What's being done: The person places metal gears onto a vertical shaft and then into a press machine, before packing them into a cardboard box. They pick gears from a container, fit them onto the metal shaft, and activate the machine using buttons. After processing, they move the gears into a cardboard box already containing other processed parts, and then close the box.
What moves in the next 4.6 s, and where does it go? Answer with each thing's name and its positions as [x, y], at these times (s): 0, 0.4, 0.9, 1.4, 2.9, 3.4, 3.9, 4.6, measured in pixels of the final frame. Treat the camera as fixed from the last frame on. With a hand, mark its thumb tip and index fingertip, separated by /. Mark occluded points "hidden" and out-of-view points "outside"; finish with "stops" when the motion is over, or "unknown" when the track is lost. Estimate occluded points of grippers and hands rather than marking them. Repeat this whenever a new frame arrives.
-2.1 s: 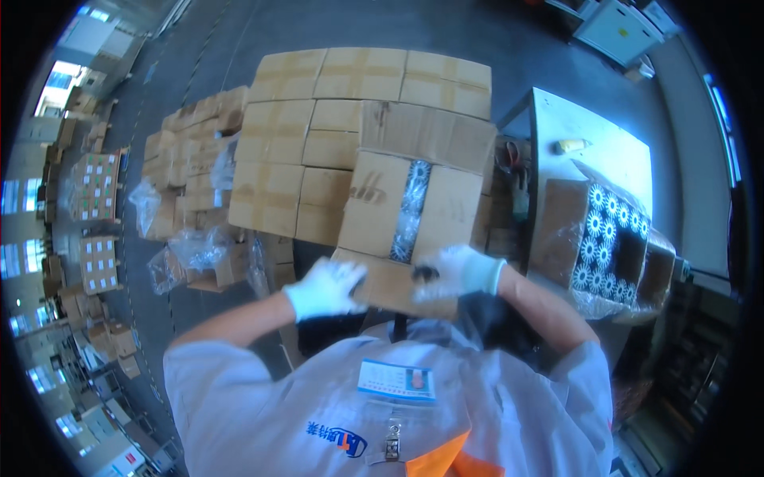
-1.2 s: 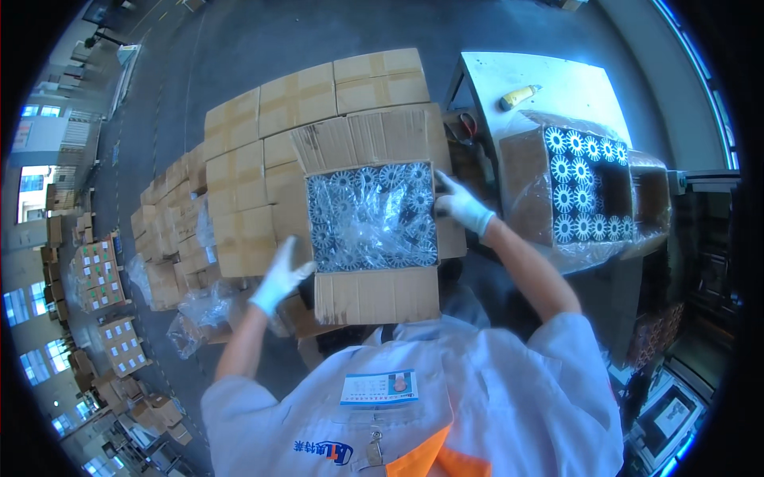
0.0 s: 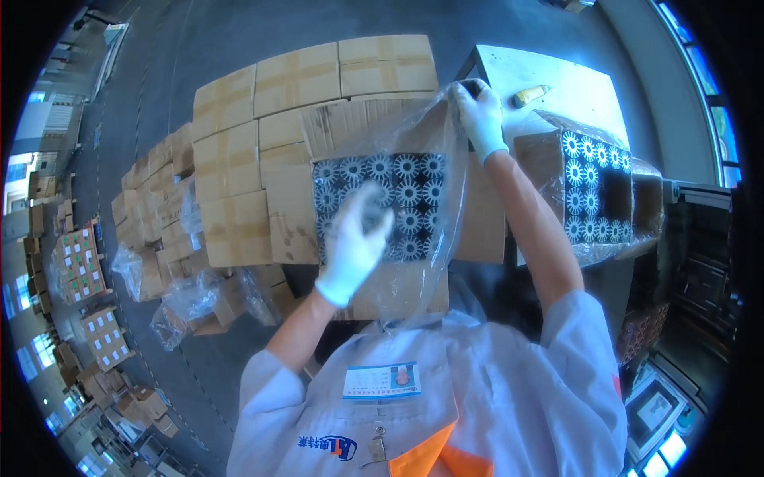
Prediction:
clear plastic liner bag: [403, 197] [393, 187] [620, 308] hidden hidden hidden hidden hidden
copper commutator ring: hidden hidden hidden [633, 338] [692, 279] [685, 275] [684, 279] [696, 282]
assembled rotor with shaft: hidden hidden hidden hidden [665, 319] [614, 414] [615, 416] hidden
left hand: [391, 219]/[378, 192] [272, 171]/[274, 154] [623, 288]/[635, 277] [614, 340]/[616, 338] [683, 274]/[684, 269] [677, 263]/[679, 259] [671, 271]/[679, 262] [682, 260]/[690, 257]
right hand: [455, 87]/[456, 88] [446, 195]/[465, 192] [618, 312]/[620, 309] [608, 338]/[608, 331] [665, 316]/[665, 315] [616, 408]/[610, 419] [614, 411]/[617, 420] [643, 300]/[642, 299]

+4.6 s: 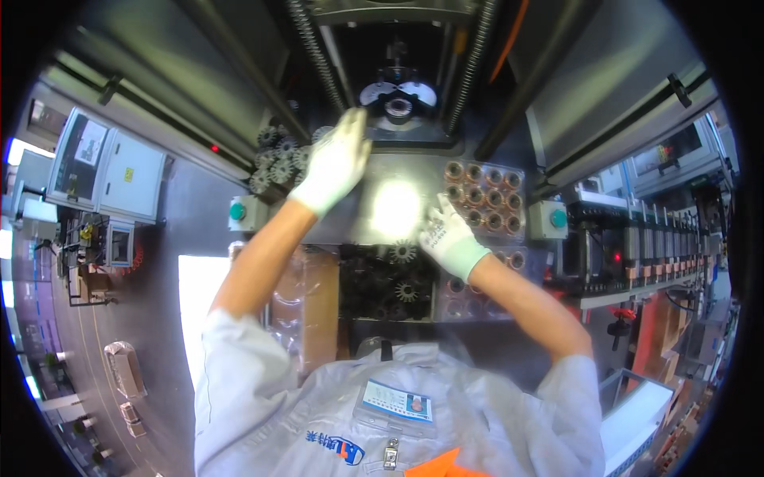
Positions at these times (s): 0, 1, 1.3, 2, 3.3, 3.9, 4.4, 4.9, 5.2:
slotted metal gear core: hidden [306, 184] [309, 197] [347, 91] [400, 74] stops
steel shaft: hidden hidden hidden hidden [261, 293] [263, 273] [254, 285] [241, 275] [252, 272]
black plastic gear-shaped cap: [424, 233] [429, 220] [423, 90] [397, 74] hidden hidden hidden hidden hidden
black plastic gear-shaped cap: hidden hidden hidden hidden hidden hidden hidden [394, 222] [312, 204]
black plastic gear-shaped cap: hidden hidden hidden hidden hidden hidden hidden [414, 210] [422, 164]
left hand: [364, 143]/[358, 112] [312, 203]/[311, 184] [311, 219]/[305, 205] [366, 111]/[348, 94] [264, 239]/[257, 227] [283, 287]/[274, 280] [263, 300]/[263, 293] [259, 283]/[255, 268] [266, 275]/[263, 263]
right hand: [435, 241]/[435, 240] [442, 218]/[434, 203] [428, 95]/[423, 77] [411, 110]/[417, 91] [388, 254]/[387, 246] [408, 238]/[403, 231] [397, 227]/[406, 219] [399, 223]/[407, 219] [404, 204]/[409, 194]

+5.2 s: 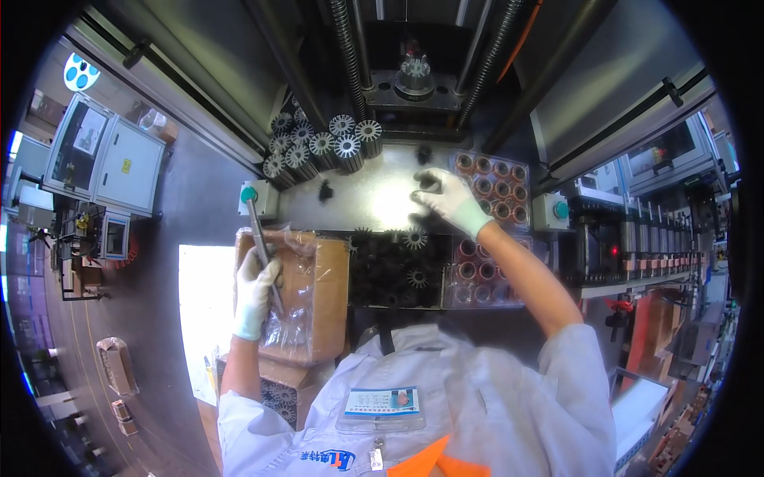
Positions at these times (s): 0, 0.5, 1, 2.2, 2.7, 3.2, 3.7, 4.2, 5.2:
steel shaft: [265, 256] [255, 270] [245, 278] [288, 248] [364, 199] [328, 215] [310, 216] [377, 214] [534, 352]
black plastic gear-shaped cap: [325, 191] [325, 191] [331, 194] [412, 101] [401, 193] [369, 211] [349, 210] [416, 219] hidden
black plastic gear-shaped cap: [424, 154] [424, 154] [424, 154] [424, 154] [424, 154] [440, 151] [394, 180] [445, 226] [542, 358]
left hand: [277, 261]/[272, 250] [268, 274]/[266, 264] [258, 285]/[259, 278] [312, 255]/[311, 251] [389, 205]/[387, 213] [359, 221]/[357, 228] [343, 221]/[341, 231] [400, 225]/[387, 239] [514, 340]/[506, 338]
right hand: [414, 193]/[417, 184] [330, 222]/[320, 194] [337, 212]/[329, 201] [427, 107]/[420, 90] [414, 188]/[404, 174] [437, 159]/[435, 157] [402, 180]/[393, 169] [462, 224]/[453, 222] [546, 354]/[538, 343]

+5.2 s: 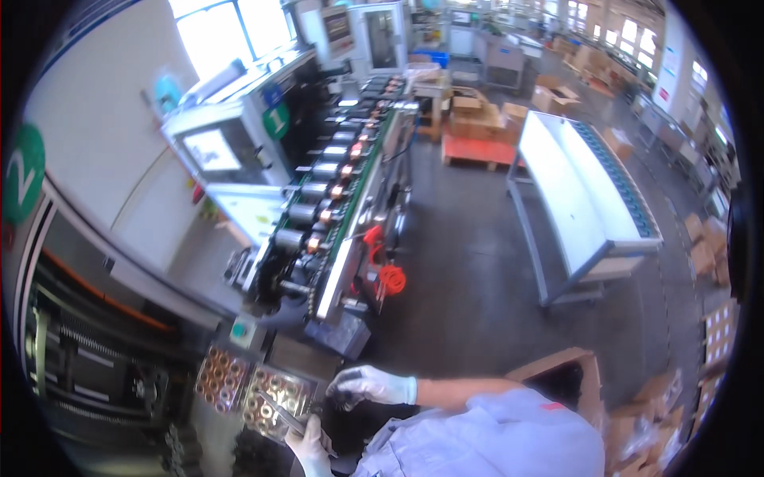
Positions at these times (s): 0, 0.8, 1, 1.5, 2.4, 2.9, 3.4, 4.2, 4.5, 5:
steel shaft: [295, 422] [329, 386] [334, 394] [356, 392] outside outside outside stops
black plastic gear-shaped cap: [338, 395] [373, 383] [365, 383] [376, 392] [256, 450] hidden hidden [240, 444] [259, 465] [275, 475]
left hand: [312, 416]/[312, 420] [348, 388]/[347, 390] [350, 392]/[348, 394] [360, 397]/[361, 397] outside outside outside outside outside outside
right hand: [339, 387]/[331, 389] [372, 385]/[364, 384] [365, 385]/[358, 385] [382, 380]/[379, 381] [259, 442]/[259, 447] [251, 436]/[244, 425] [235, 434]/[230, 430] [229, 433]/[249, 437] [258, 455]/[268, 456] [281, 467]/[277, 460]

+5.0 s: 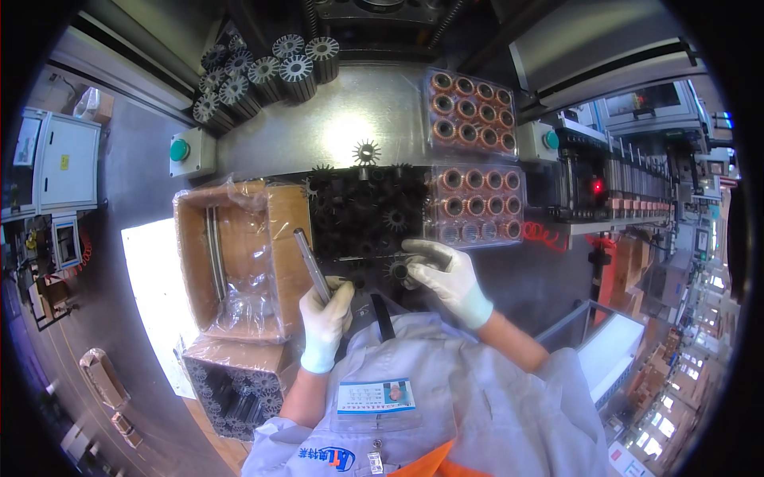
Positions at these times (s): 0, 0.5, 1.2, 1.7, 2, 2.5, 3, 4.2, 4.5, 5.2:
steel shaft: [320, 284] [339, 280] [352, 271] [354, 264] [317, 275] [271, 302] [269, 294] [283, 276] [283, 275] [280, 287]
black plastic gear-shaped cap: [358, 280] [377, 279] [397, 275] [397, 263] [363, 261] [309, 287] [305, 281] [323, 267] [324, 265] [317, 273]
black plastic gear-shaped cap: [402, 272] [416, 282] [432, 285] [460, 247] [446, 211] hidden hidden hidden hidden hidden
black plastic gear-shaped cap: hidden hidden hidden hidden hidden hidden hidden [395, 146] [389, 123] [389, 123]
black plastic gear-shaped cap: hidden hidden hidden hidden hidden hidden [392, 183] [423, 161] [435, 175] [420, 218]
left hand: [348, 285]/[347, 287] [365, 284]/[365, 287] [388, 277]/[381, 280] [386, 269]/[379, 271] [348, 273]/[346, 275] [296, 294]/[298, 300] [292, 286]/[296, 291] [310, 271]/[312, 274] [310, 269]/[312, 277] [306, 279]/[306, 283]
right hand: [412, 268]/[405, 247] [430, 277]/[420, 260] [447, 278]/[436, 260] [464, 244]/[454, 229] [448, 210]/[439, 198] [380, 226]/[379, 207] [389, 187]/[393, 178] [418, 151]/[412, 146] [430, 160]/[422, 155] [431, 218]/[419, 198]

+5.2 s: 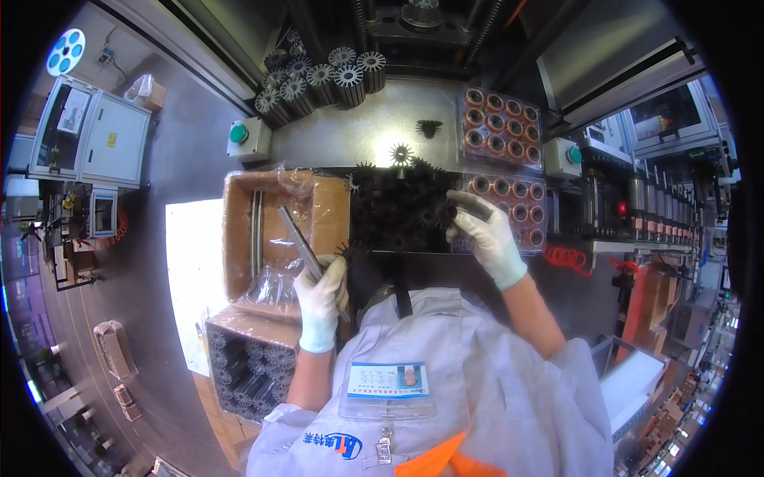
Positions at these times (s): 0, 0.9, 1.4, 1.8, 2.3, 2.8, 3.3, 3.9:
steel shaft: [314, 262] [342, 296] [436, 325] [517, 293] [554, 358] [527, 421] [517, 435] [527, 433]
black plastic gear-shaped cap: [350, 254] [379, 294] hidden hidden hidden hidden hidden hidden
black plastic gear-shaped cap: [449, 215] [489, 281] [526, 324] [529, 351] [521, 399] [508, 439] [503, 452] [513, 451]
left hand: [339, 258]/[339, 263] [369, 291]/[369, 295] [449, 314]/[443, 314] [516, 306]/[510, 306] [542, 369]/[539, 368] [517, 426]/[515, 425] [507, 441]/[505, 439] [516, 440]/[513, 438]
right hand: [458, 214]/[450, 197] [499, 278]/[493, 265] [529, 323]/[521, 313] [534, 351]/[533, 344] [523, 402]/[527, 391] [509, 441]/[515, 433] [503, 453]/[508, 449] [511, 451]/[517, 450]

